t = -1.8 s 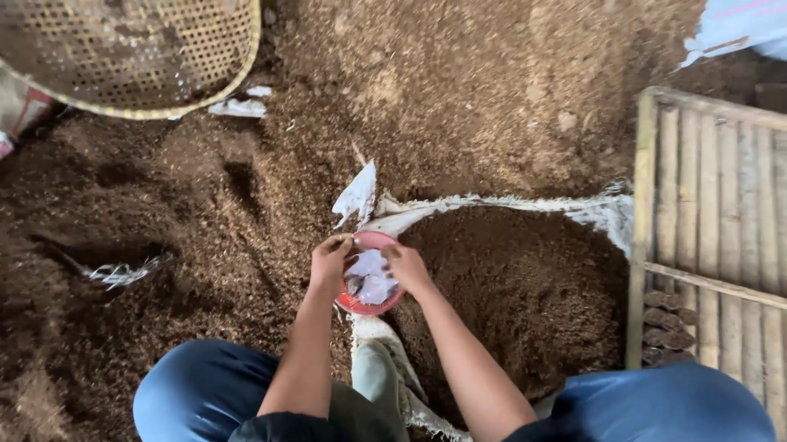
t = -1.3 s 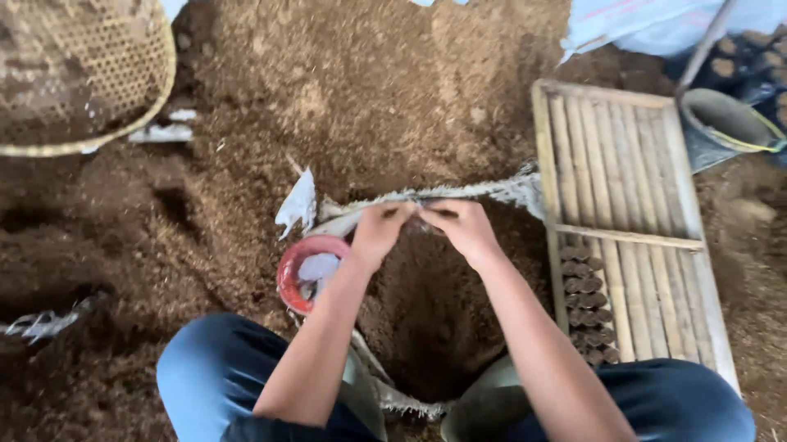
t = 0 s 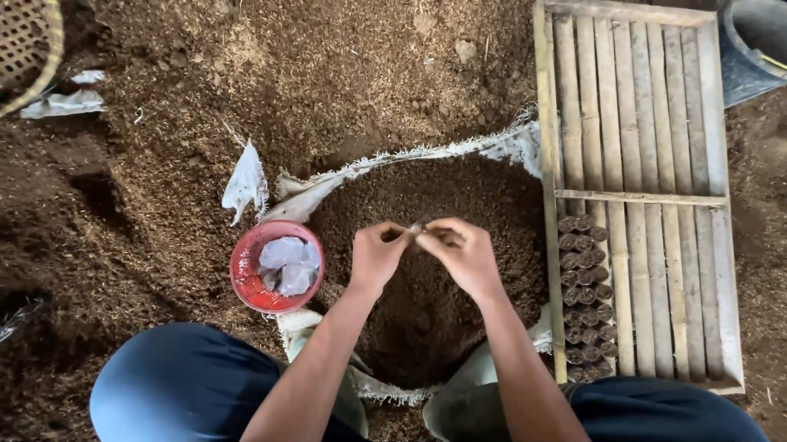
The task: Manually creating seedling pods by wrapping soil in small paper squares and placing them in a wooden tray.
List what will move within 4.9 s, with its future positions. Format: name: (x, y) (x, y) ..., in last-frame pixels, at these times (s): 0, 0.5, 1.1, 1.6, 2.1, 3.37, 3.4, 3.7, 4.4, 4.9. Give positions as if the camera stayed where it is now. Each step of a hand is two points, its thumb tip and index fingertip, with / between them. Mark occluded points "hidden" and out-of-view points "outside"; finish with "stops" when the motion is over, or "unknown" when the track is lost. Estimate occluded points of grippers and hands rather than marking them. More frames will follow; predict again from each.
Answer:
small translucent seedling pod wrapper: (416, 230) (415, 232) (411, 229) (409, 228) (408, 232) (413, 225) (412, 227) (408, 231) (395, 252) (388, 257)
left hand: (412, 236)/(414, 238) (404, 237)/(410, 236) (401, 234)/(396, 231) (394, 229)/(405, 228) (404, 232)/(407, 225) (409, 234)/(409, 221) (409, 235)/(411, 223) (407, 238)/(406, 235) (390, 257)/(393, 261) (382, 264)/(385, 263)
right hand: (416, 240)/(424, 231) (422, 239)/(425, 232) (419, 240)/(420, 232) (411, 234)/(410, 227) (413, 235)/(418, 217) (410, 233)/(421, 225) (407, 237)/(417, 227) (414, 241)/(413, 232) (421, 258)/(431, 239) (399, 294)/(407, 282)

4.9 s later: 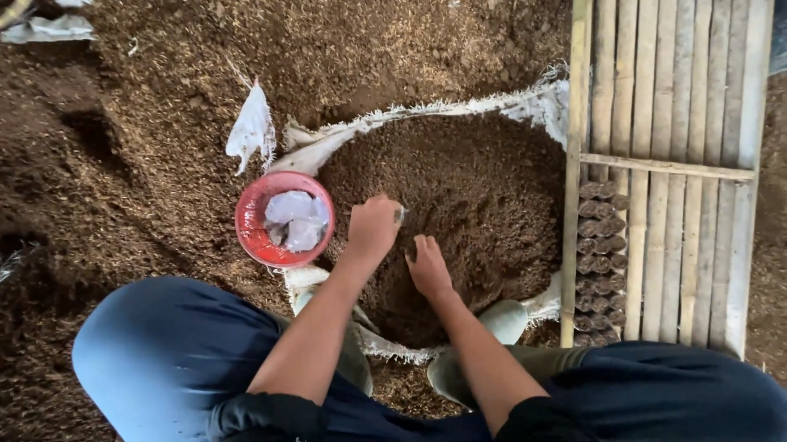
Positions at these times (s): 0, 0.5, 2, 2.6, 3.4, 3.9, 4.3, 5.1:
right hand: (407, 253)/(416, 242) (412, 196)/(419, 197) (399, 247)/(407, 242) (417, 197)/(415, 198) (404, 215)/(410, 208) (430, 199)/(421, 192) (398, 248)/(411, 234) (421, 204)/(422, 198)

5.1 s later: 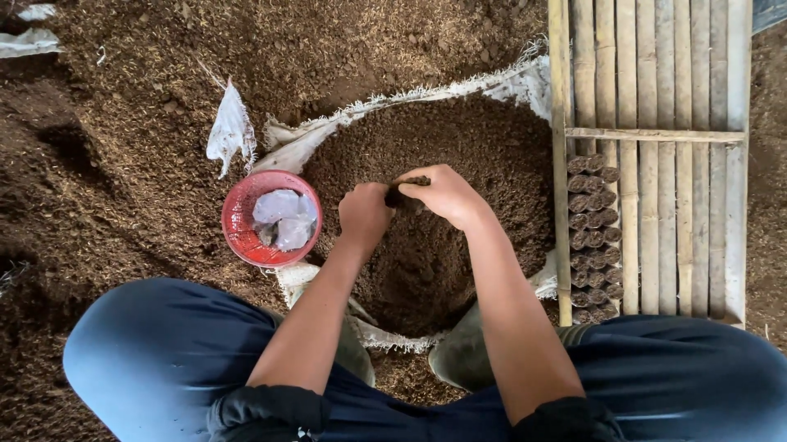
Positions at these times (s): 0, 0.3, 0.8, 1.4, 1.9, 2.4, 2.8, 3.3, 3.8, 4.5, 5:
small translucent seedling pod wrapper: (392, 196) (391, 196) (396, 200) (395, 196) (403, 178) stops
left hand: (386, 203)/(387, 198) (391, 205)/(391, 199) (388, 199)/(397, 192) (394, 195)/(399, 186) (394, 181)/(395, 180) (395, 182)/(396, 180) (393, 178)/(395, 180) stops
right hand: (400, 189)/(402, 184) (398, 192)/(404, 182) (392, 196)/(398, 189) (399, 185)/(402, 184) (399, 184)/(397, 172) (403, 185)/(399, 175) (396, 180)/(397, 174) (399, 185)/(403, 170) (402, 178)/(402, 164) (401, 179)/(399, 168) (398, 178)/(399, 172)

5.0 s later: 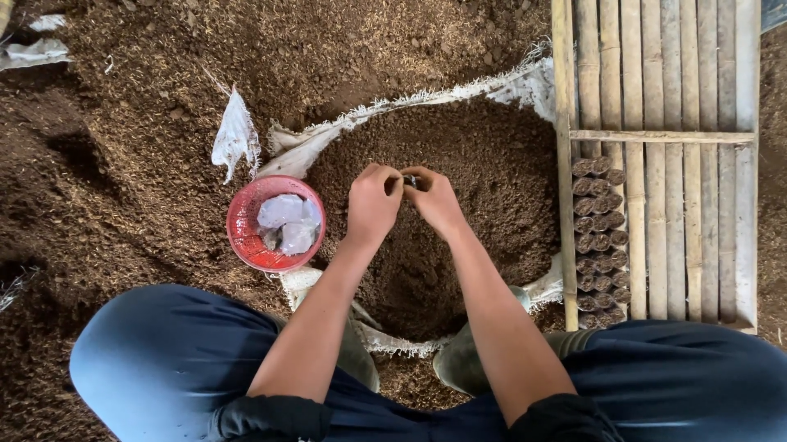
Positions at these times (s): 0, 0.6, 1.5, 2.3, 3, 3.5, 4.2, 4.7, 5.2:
left hand: (394, 177)/(398, 182) (395, 179)/(397, 182) (399, 185)/(402, 165) (413, 183)/(404, 168) (397, 181)/(398, 182) stops
right hand: (400, 182)/(401, 176) (403, 180)/(400, 177) (410, 172)/(407, 171) (421, 176)/(415, 168) (403, 192)/(400, 180) (402, 190)/(409, 175) (403, 179)/(403, 162) stops

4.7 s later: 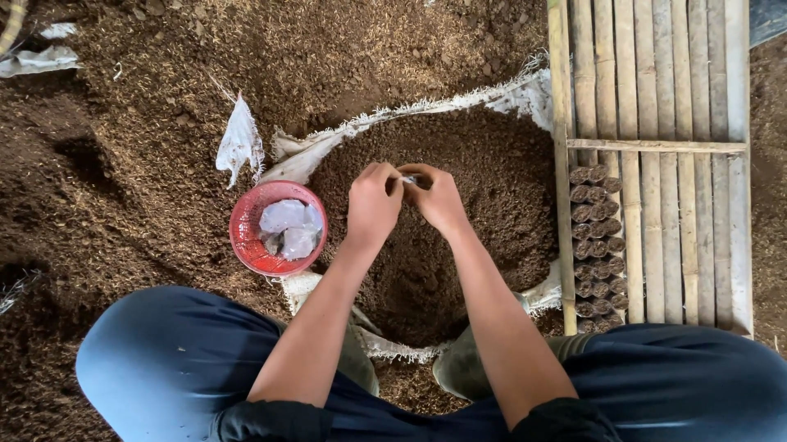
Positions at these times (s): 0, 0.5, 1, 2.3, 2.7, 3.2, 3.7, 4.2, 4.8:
small translucent seedling pod wrapper: (409, 179) (409, 180) (406, 181) (408, 176) (405, 183) (406, 183) (406, 184) (394, 184) (393, 190)
left hand: (396, 181)/(398, 181) (396, 181)/(399, 183) (399, 181)/(400, 176) (393, 183)/(397, 162) (413, 186)/(404, 169) (410, 188)/(405, 170) (411, 193)/(407, 172) (398, 200)/(392, 174) (401, 200)/(398, 177)
right hand: (401, 184)/(399, 171) (401, 183)/(401, 176) (400, 189)/(407, 177) (404, 177)/(406, 168) (410, 181)/(412, 171) (407, 177)/(412, 170) (422, 149)/(424, 150) (411, 197)/(433, 183) (431, 164)/(435, 172)

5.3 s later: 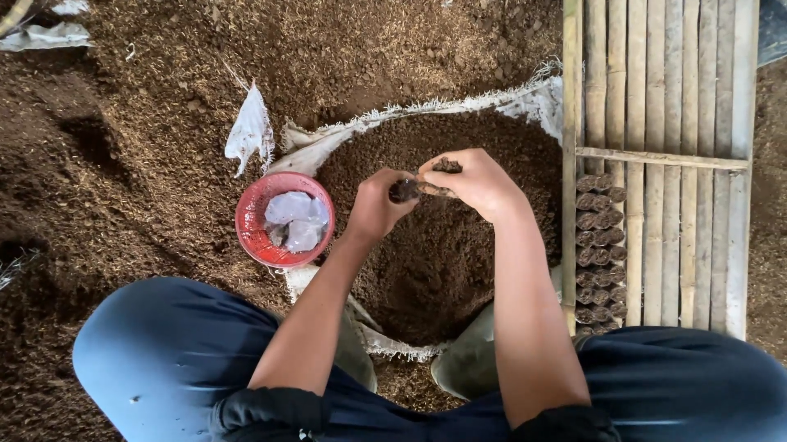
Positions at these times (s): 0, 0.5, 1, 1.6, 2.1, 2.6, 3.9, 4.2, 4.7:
small translucent seedling pod wrapper: (406, 190) (406, 191) (407, 189) (407, 188) (403, 183) (410, 178) (425, 186) (427, 188) (431, 203)
left hand: (415, 201)/(409, 178) (415, 198)/(411, 178) (414, 199)/(411, 178) (412, 198)/(408, 174) (412, 198)/(406, 168) (415, 180)/(408, 170) (413, 182)/(414, 186) (412, 183)/(413, 186) (412, 199)/(414, 200)
right hand: (427, 176)/(425, 176) (427, 180)/(424, 176) (431, 184)/(421, 175) (425, 184)/(426, 179) (423, 179)/(428, 175) (426, 174)/(429, 171) (430, 179)/(430, 177) (433, 179)/(438, 173) (427, 205)/(435, 187)

